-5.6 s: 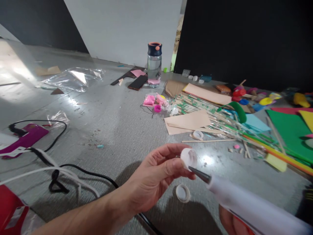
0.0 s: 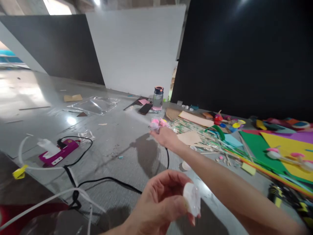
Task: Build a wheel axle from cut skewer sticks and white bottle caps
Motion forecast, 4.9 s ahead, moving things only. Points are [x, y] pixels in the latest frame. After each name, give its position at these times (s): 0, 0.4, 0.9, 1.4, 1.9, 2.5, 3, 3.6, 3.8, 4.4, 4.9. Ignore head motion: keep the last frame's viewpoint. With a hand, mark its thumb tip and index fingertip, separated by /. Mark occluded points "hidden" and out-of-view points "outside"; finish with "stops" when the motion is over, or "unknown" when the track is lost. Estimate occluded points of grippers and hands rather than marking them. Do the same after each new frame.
white bottle cap: [192, 199] [178, 177] [184, 160] [203, 176] [202, 175] [207, 180] [207, 180] [206, 181] [206, 181] [206, 181] [209, 184]
white bottle cap: hidden [187, 190] [187, 190] [212, 181] stops
left hand: [192, 200]/[195, 187] [176, 176]/[180, 169] [184, 160]/[187, 157] [205, 177]/[203, 172] [205, 178]/[203, 170] [208, 186]/[208, 173] [209, 186]/[209, 174] [210, 186]/[208, 176] [210, 186]/[208, 175] [208, 185]/[208, 175] [211, 190]/[210, 173]

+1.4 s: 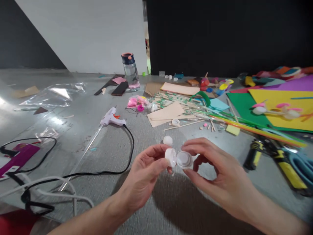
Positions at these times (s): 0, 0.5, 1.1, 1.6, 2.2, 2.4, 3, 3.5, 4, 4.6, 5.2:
white bottle cap: [170, 157] [173, 155] [177, 159] [177, 160] [178, 160] [177, 160] [177, 160] [180, 163] [180, 166] [180, 169] [177, 160]
left hand: [171, 159]/[173, 151] [174, 158]/[174, 148] [179, 165]/[180, 151] [180, 166]/[180, 152] [181, 165]/[180, 154] [181, 165]/[179, 153] [180, 164]/[179, 153] [182, 170]/[182, 150] [182, 170]/[181, 157] [182, 177]/[179, 163] [184, 168]/[182, 155]
right hand: [187, 167]/[181, 156] [189, 165]/[183, 155] [185, 166]/[186, 161] [186, 167]/[184, 160] [185, 167]/[185, 163] [186, 167]/[185, 165] [185, 167]/[185, 166] [183, 160]/[182, 159] [180, 171]/[180, 167] [187, 172]/[184, 167] [186, 169]/[180, 156]

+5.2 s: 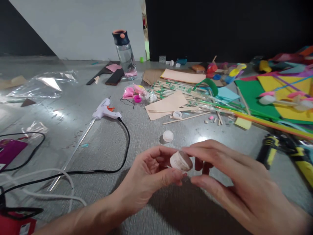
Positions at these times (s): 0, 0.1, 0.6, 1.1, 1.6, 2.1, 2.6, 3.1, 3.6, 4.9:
white bottle cap: [184, 160] [184, 160] [185, 165] [185, 166] [186, 168] [186, 167] [186, 168] [186, 167] [186, 168] [185, 165]
left hand: [187, 174]/[185, 156] [187, 174]/[186, 153] [183, 176]/[187, 153] [187, 175]/[189, 153] [189, 173]/[192, 151] [187, 172]/[189, 152] [185, 174]/[184, 153] stops

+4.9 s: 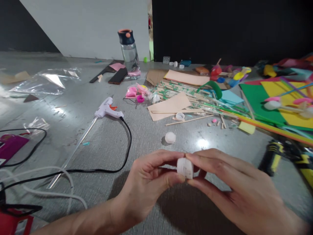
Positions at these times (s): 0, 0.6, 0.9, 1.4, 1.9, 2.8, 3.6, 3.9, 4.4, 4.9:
white bottle cap: [181, 167] [181, 162] [177, 164] [182, 164] [179, 166] [183, 175] [185, 179] [184, 177] [184, 163] [180, 163]
white bottle cap: [189, 168] [186, 165] [182, 163] [181, 171] [182, 162] [190, 172] [191, 177] [191, 176] [190, 162] [186, 163]
left hand: [190, 178]/[190, 157] [195, 185]/[190, 149] [189, 173]/[190, 150] [177, 172]/[186, 147] [187, 171]/[182, 150] [189, 176]/[190, 168] [195, 184]/[194, 173] [194, 182]/[192, 171] [188, 166]/[179, 156] [185, 160]/[180, 166]
right hand: [196, 174]/[187, 161] [195, 171]/[186, 159] [188, 175]/[183, 158] [183, 172]/[187, 170] [188, 171]/[186, 169] [189, 181]/[178, 164] [188, 187]/[186, 178] [188, 188]/[183, 173] [182, 168]/[184, 161] [183, 169]/[179, 163]

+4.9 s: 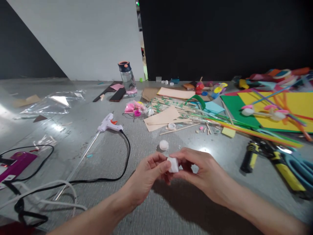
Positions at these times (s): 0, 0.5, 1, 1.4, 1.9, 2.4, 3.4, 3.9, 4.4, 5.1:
white bottle cap: [171, 165] [171, 165] [175, 166] [174, 166] [175, 164] [173, 163] [172, 167] [171, 165] [171, 157] [170, 164]
white bottle cap: [176, 164] [175, 165] [179, 163] [178, 164] [178, 165] [177, 163] [176, 167] [175, 165] [175, 157] [174, 164]
left hand: [173, 161]/[172, 168] [175, 162]/[173, 166] [177, 170]/[175, 169] [178, 176]/[177, 172] [175, 165]/[176, 162] [174, 164]/[174, 157] [176, 170]/[176, 158] [174, 166]/[175, 157] [174, 167]/[171, 151] [174, 172]/[174, 166]
right hand: [175, 170]/[170, 165] [172, 171]/[171, 165] [170, 171]/[170, 163] [174, 168]/[170, 161] [173, 170]/[168, 160] [174, 169]/[167, 151] [177, 173]/[167, 151] [173, 174]/[167, 150] [174, 162]/[173, 162] [173, 171]/[173, 170]

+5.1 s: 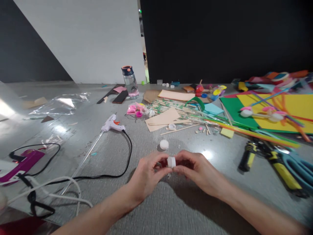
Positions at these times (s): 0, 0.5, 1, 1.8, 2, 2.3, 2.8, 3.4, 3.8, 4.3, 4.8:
white bottle cap: [170, 162] [170, 162] [170, 163] [170, 164] [170, 164] [170, 163] [171, 159] [189, 139] [192, 144] [192, 147] [193, 147]
white bottle cap: [174, 162] [174, 162] [173, 163] [173, 164] [173, 164] [173, 164] [175, 160] [193, 140] [196, 144] [195, 146] [196, 147]
left hand: [173, 169]/[174, 164] [172, 169]/[173, 161] [173, 165]/[174, 164] [173, 167]/[173, 165] [173, 167]/[174, 166] [172, 168]/[176, 164] [174, 164]/[176, 159] [192, 143]/[194, 141] [193, 148]/[197, 144] [188, 148]/[194, 144] [195, 150]/[197, 146]
right hand: [172, 168]/[172, 168] [173, 169]/[172, 169] [172, 169]/[172, 169] [173, 170]/[174, 171] [173, 170]/[174, 170] [172, 169]/[172, 169] [173, 165]/[172, 165] [191, 146]/[192, 141] [195, 146]/[194, 145] [195, 150]/[199, 150] [195, 149]/[194, 145]

